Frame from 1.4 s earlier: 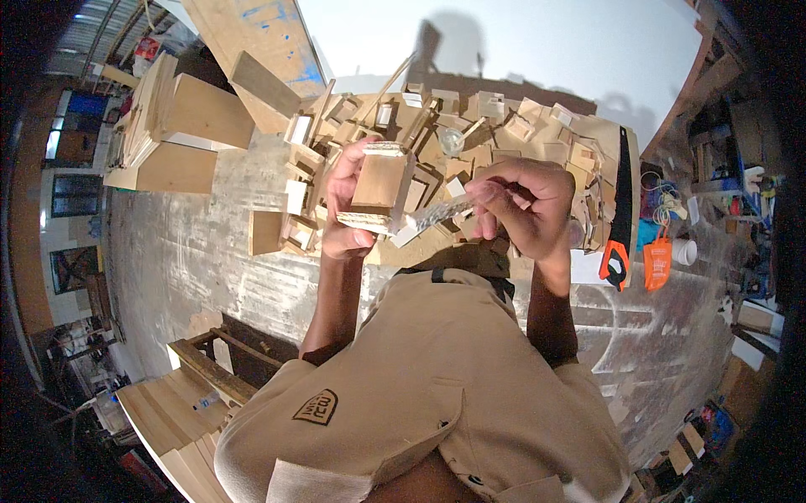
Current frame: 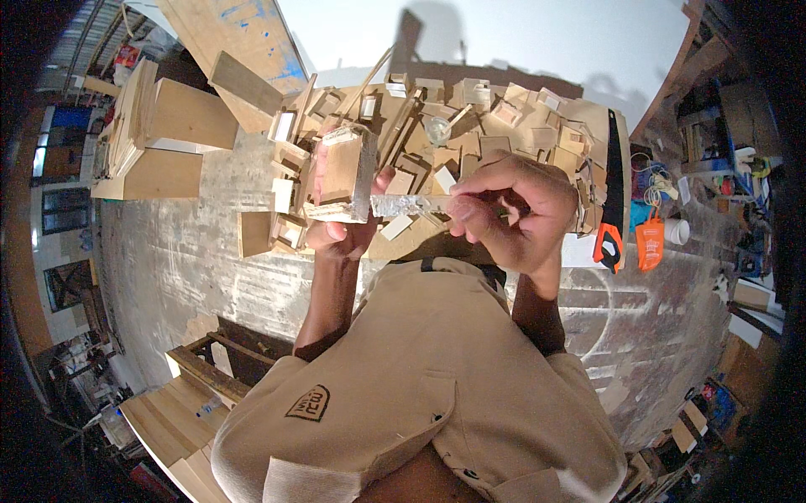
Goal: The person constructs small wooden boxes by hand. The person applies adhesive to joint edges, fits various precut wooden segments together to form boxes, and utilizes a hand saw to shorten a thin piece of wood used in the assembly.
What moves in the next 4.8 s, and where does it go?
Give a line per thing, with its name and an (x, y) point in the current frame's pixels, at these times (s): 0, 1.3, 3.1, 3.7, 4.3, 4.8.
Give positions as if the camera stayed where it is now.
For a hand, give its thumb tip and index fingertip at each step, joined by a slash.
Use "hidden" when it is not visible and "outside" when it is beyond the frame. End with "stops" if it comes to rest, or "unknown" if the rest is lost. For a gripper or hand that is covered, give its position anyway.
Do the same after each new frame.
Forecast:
small wooden box assembly: (341, 175) (312, 201) (306, 225) (301, 211) (293, 209) (292, 211)
flat glue spreader stick: (413, 205) (382, 180) (317, 271) (315, 251) (325, 215) (318, 247)
left hand: (336, 231)/(334, 131) (305, 263)/(311, 149) (283, 211)/(314, 172) (283, 193)/(308, 162) (283, 239)/(296, 160) (275, 246)/(284, 154)
right hand: (456, 201)/(463, 192) (417, 187)/(424, 171) (344, 264)/(339, 244) (352, 236)/(352, 224) (354, 215)/(354, 210) (349, 236)/(351, 227)

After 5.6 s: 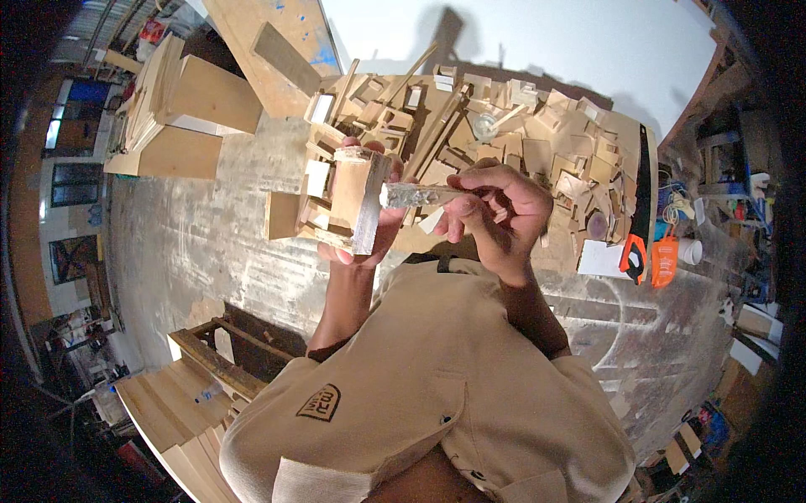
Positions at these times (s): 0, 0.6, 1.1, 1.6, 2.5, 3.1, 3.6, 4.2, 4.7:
small wooden box assembly: (354, 199) (369, 201) (381, 204) (370, 204) (359, 198) (357, 193) (370, 193) (371, 186) (377, 171)
flat glue spreader stick: (419, 195) (428, 200) (435, 171) (430, 182) (468, 150) (494, 125) (497, 127) (500, 129) (492, 125)
left hand: (350, 264)/(346, 136) (384, 258)/(339, 146) (382, 257)/(354, 148) (402, 203)/(389, 153) (346, 250)/(349, 147) (359, 224)/(347, 165) (369, 223)/(361, 168) (367, 213)/(365, 159) (371, 203)/(374, 142)
right hand: (457, 199)/(456, 182) (463, 202)/(474, 187) (465, 181)/(476, 167) (463, 172)/(459, 168) (511, 151)/(507, 147) (496, 125)/(502, 122) (494, 128)/(501, 129) (501, 129)/(509, 128) (513, 126)/(513, 119)

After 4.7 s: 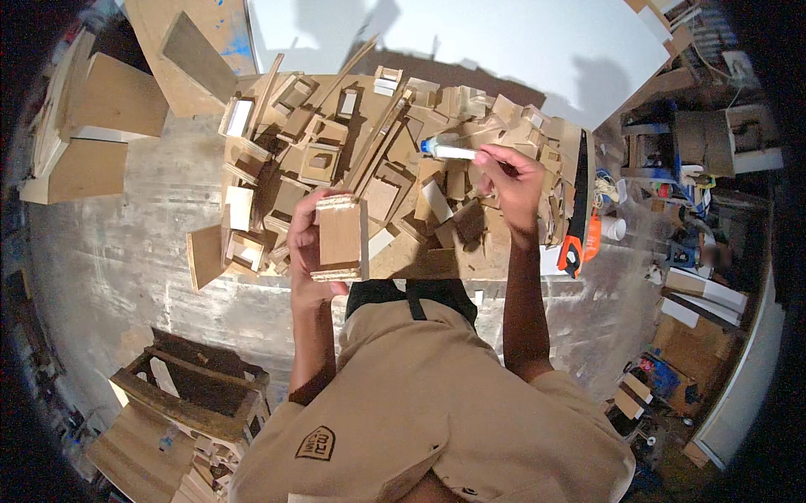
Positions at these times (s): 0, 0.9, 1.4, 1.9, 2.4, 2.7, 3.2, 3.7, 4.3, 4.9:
small wooden box assembly: (340, 238) (381, 257) (362, 273) (386, 312) (396, 315) (384, 300) (382, 290) (378, 256) (329, 249) (323, 257)
flat glue spreader stick: (456, 153) (565, 453) outside outside outside outside outside (618, 398) (501, 137) (455, 120)
left hand: (347, 290)/(324, 189) (403, 331)/(345, 187) (349, 359)/(346, 207) (371, 389)/(381, 234) (378, 393)/(398, 245) (373, 378)/(395, 226) (372, 365)/(389, 216) (389, 330)/(359, 190) (345, 310)/(306, 200) (336, 318)/(298, 209)
right hand: (481, 158)/(479, 148) (492, 273)/(520, 270) (496, 281)/(500, 270) (497, 303)/(493, 289) (478, 346)/(480, 339) (480, 330)/(480, 314) (469, 328)/(470, 321) (477, 270)/(474, 265) (454, 144)/(458, 142) (421, 147)/(420, 140)

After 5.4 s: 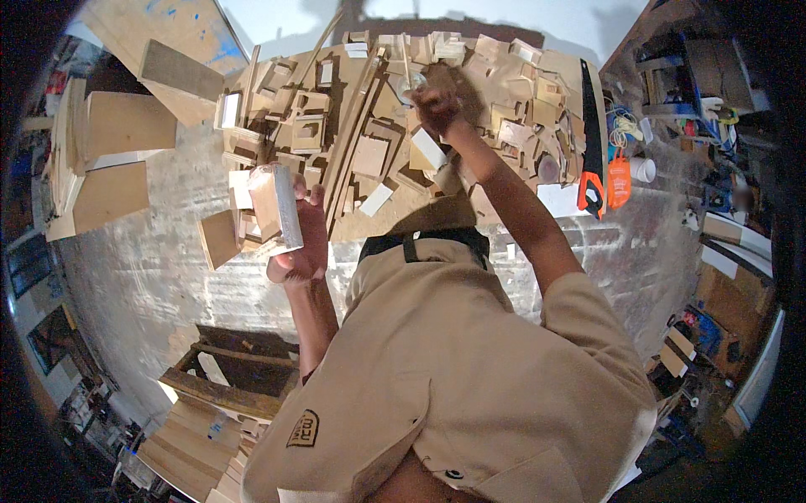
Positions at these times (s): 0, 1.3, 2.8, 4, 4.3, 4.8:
small wooden box assembly: (273, 210) (314, 186) (372, 211) (391, 198) (394, 188) (392, 177)
thin rectangular wooden panel: (450, 177) (450, 182) (319, 347) (265, 340) (260, 342) (235, 348)
left hand: (288, 262)/(262, 170) (314, 241)/(296, 140) (380, 280)/(337, 142) (396, 266)/(361, 136) (397, 248)/(365, 130) (392, 232)/(368, 121)
right hand: (415, 103)/(406, 94) (446, 212)/(449, 197) (431, 280)/(451, 136) (420, 249)/(443, 127) (420, 221)/(449, 119) (412, 205)/(452, 107)

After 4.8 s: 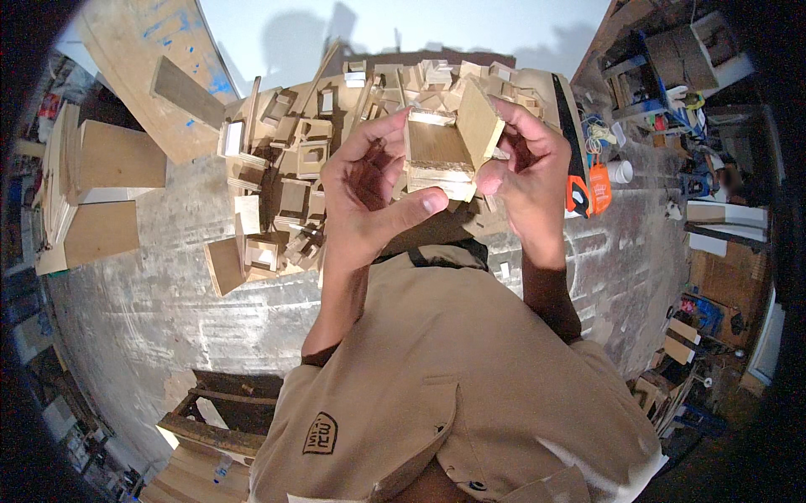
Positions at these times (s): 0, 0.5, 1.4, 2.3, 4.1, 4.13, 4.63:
small wooden box assembly: (438, 153) (444, 158) (388, 179) (431, 178) (479, 152) stops
thin rectangular wooden panel: (479, 123) (486, 134) (448, 146) (478, 137) (521, 127) stops
left hand: (444, 197)/(412, 112) (452, 211)/(413, 117) (380, 196)/(411, 132) (441, 213)/(438, 127) (491, 209)/(451, 102) (492, 208)/(451, 102) (495, 197)/(451, 100)
right hand: (457, 175)/(475, 101) (470, 198)/(478, 123) (499, 165)/(493, 128) (469, 213)/(511, 123) (499, 201)/(503, 117) (500, 201)/(504, 117) (503, 193)/(503, 117)

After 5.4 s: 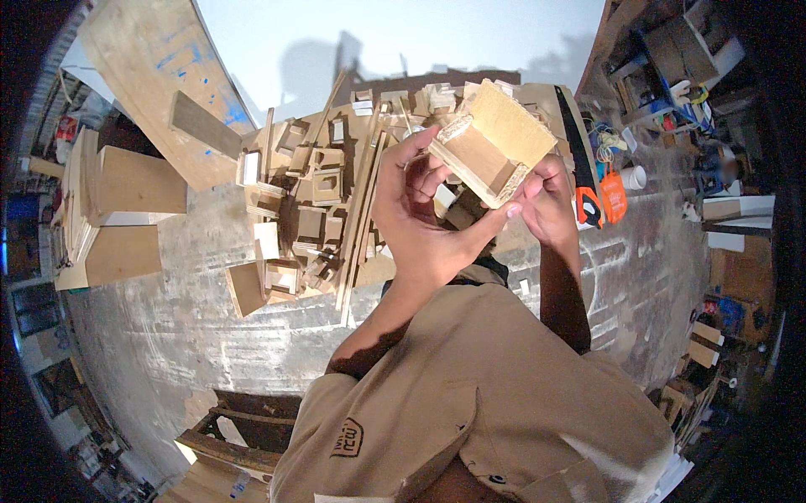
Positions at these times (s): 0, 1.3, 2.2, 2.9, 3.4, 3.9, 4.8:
small wooden box assembly: (477, 161) (504, 189) (487, 171) (474, 164) (477, 163) (480, 158) (480, 154)
thin rectangular wooden panel: (510, 123) (509, 148) (497, 121) (486, 118) (488, 120) (488, 112) (484, 109)
left hand: (509, 204)/(436, 130) (511, 218)/(466, 161) (502, 196)/(456, 143) (478, 181)/(451, 140) (483, 179)/(456, 142) (484, 175)/(458, 142) (486, 170)/(455, 139)
right hand: (534, 192)/(504, 152) (525, 205)/(499, 138) (529, 209)/(520, 135) (533, 196)/(513, 137) (516, 189)/(518, 136) (517, 187)/(542, 116) (495, 185)/(517, 130)

